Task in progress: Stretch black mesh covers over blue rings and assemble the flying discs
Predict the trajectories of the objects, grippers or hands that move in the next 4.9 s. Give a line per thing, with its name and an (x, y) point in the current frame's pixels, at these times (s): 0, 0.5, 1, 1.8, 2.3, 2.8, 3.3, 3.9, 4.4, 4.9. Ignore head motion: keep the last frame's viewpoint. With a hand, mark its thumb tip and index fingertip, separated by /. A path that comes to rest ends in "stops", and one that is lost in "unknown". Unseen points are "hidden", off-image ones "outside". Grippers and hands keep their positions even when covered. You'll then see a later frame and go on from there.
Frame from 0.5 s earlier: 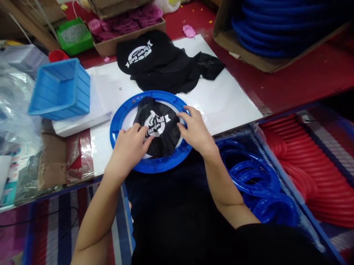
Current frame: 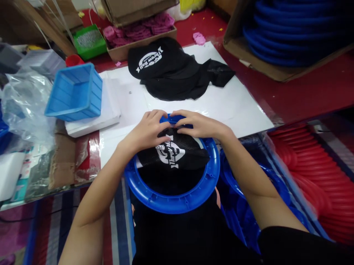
blue plastic ring: (172, 164) (168, 165) (168, 162) (169, 162) (170, 163) (170, 164) (164, 143) (161, 138) (159, 136) (160, 139)
black mesh cover with white logo: (172, 151) (168, 149) (166, 145) (166, 145) (167, 147) (167, 147) (161, 137) (156, 128) (155, 128) (156, 132)
left hand: (169, 137)/(170, 129) (164, 132)/(162, 130) (159, 121)/(157, 124) (158, 120)/(158, 122) (157, 122)/(158, 123) (157, 122)/(157, 124) (146, 108)/(146, 110) (166, 161)/(164, 153) (162, 145)/(164, 146) (171, 158)/(171, 154)
right hand: (179, 131)/(172, 131) (168, 129)/(167, 132) (165, 120)/(163, 118) (166, 119)/(163, 123) (167, 120)/(162, 124) (166, 122)/(163, 127) (175, 145)/(169, 146) (169, 146)/(168, 148) (170, 148)/(167, 142) (180, 153)/(173, 153)

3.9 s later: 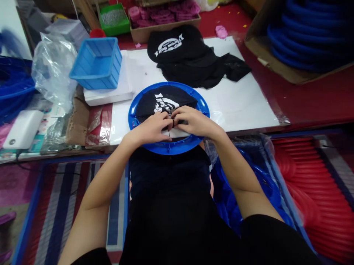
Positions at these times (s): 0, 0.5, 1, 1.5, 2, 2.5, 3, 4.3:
left hand: (170, 140)/(169, 132) (170, 122)/(171, 125) (177, 134)/(177, 132) (174, 132)/(176, 132) (172, 134)/(177, 133) (170, 141)/(177, 141) (170, 143)/(177, 143) (168, 143)/(175, 144)
right hand: (176, 125)/(174, 128) (177, 126)/(175, 120) (185, 130)/(180, 130) (185, 130)/(183, 129) (185, 132)/(181, 132) (186, 137)/(183, 140) stops

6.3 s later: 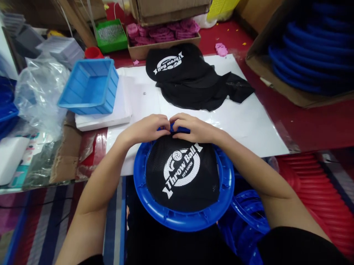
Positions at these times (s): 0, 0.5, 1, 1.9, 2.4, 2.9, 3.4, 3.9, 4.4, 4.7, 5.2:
blue plastic ring: (184, 178) (182, 175) (182, 176) (179, 177) (181, 185) (181, 184) (181, 184) stops
black mesh cover with white logo: (182, 170) (180, 171) (180, 172) (179, 174) (180, 180) (180, 178) stops
left hand: (167, 132)/(167, 135) (167, 132)/(167, 136) (168, 133)/(167, 135) (173, 148)/(175, 141) (170, 141)/(169, 144) (168, 138)/(170, 139) (168, 138)/(169, 138) (168, 138)/(169, 139) (168, 138)/(169, 138) stops
right hand: (174, 137)/(173, 135) (172, 136)/(173, 139) (174, 141)/(170, 141) (188, 143)/(187, 143) (194, 145)/(194, 147) (196, 141)/(197, 144) (193, 142)/(196, 144) (195, 138)/(198, 142) (193, 138)/(196, 141) (191, 136)/(193, 138) (190, 136)/(192, 138)

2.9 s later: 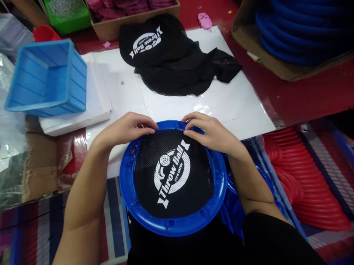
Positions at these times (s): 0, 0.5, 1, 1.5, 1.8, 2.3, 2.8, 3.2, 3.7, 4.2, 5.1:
right hand: (185, 131)/(187, 134) (182, 132)/(185, 134) (184, 128)/(187, 132) (182, 128)/(185, 131) (180, 127)/(182, 128) (179, 127)/(181, 128) (179, 127)/(181, 129) (176, 126)/(177, 128) (171, 126)/(173, 128) (169, 124)/(170, 126) (170, 127)/(171, 128)

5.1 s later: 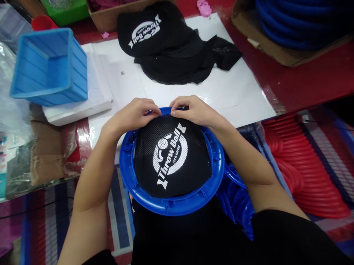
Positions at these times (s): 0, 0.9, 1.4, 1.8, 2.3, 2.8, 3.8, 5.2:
blue plastic ring: (172, 161) (172, 161) (171, 161) (178, 134) (175, 145) (179, 151) stops
black mesh cover with white logo: (171, 155) (171, 155) (171, 154) (178, 128) (178, 139) (180, 145) stops
left hand: (158, 115)/(162, 119) (162, 117)/(169, 117) (163, 117)/(170, 117) (157, 109)/(157, 109) (163, 133)/(163, 113) (157, 113)/(157, 116) (156, 110)/(159, 112) (154, 112)/(157, 113)
right hand: (171, 114)/(172, 115) (179, 120)/(173, 119) (178, 119)/(173, 119) (208, 112)/(207, 113) (184, 114)/(178, 111) (190, 109)/(191, 113) stops

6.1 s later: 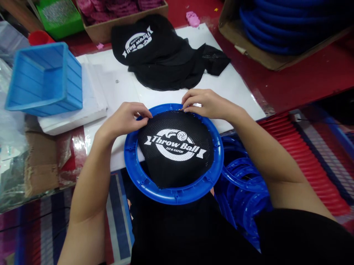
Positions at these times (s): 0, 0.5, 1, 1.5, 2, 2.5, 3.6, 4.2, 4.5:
blue plastic ring: (174, 154) (173, 151) (180, 163) (179, 163) (179, 163) (179, 163) (180, 165) (176, 164) (176, 164)
black mesh cover with white logo: (175, 147) (175, 146) (181, 157) (180, 156) (180, 156) (180, 156) (181, 158) (177, 157) (177, 157)
left hand: (147, 120)/(151, 121) (158, 124)/(165, 115) (162, 125)/(162, 126) (161, 118)/(160, 121) (163, 122)/(159, 121) (169, 131)/(168, 126) (164, 122)/(163, 125) (156, 119)/(161, 122) (158, 121)/(160, 120)
right hand: (184, 111)/(183, 114) (175, 122)/(165, 117) (178, 120)/(179, 122) (177, 116)/(178, 119) (176, 114)/(177, 117) (177, 121)/(174, 120) (175, 120)/(173, 121) (165, 116)/(167, 119) (165, 117)/(167, 119)

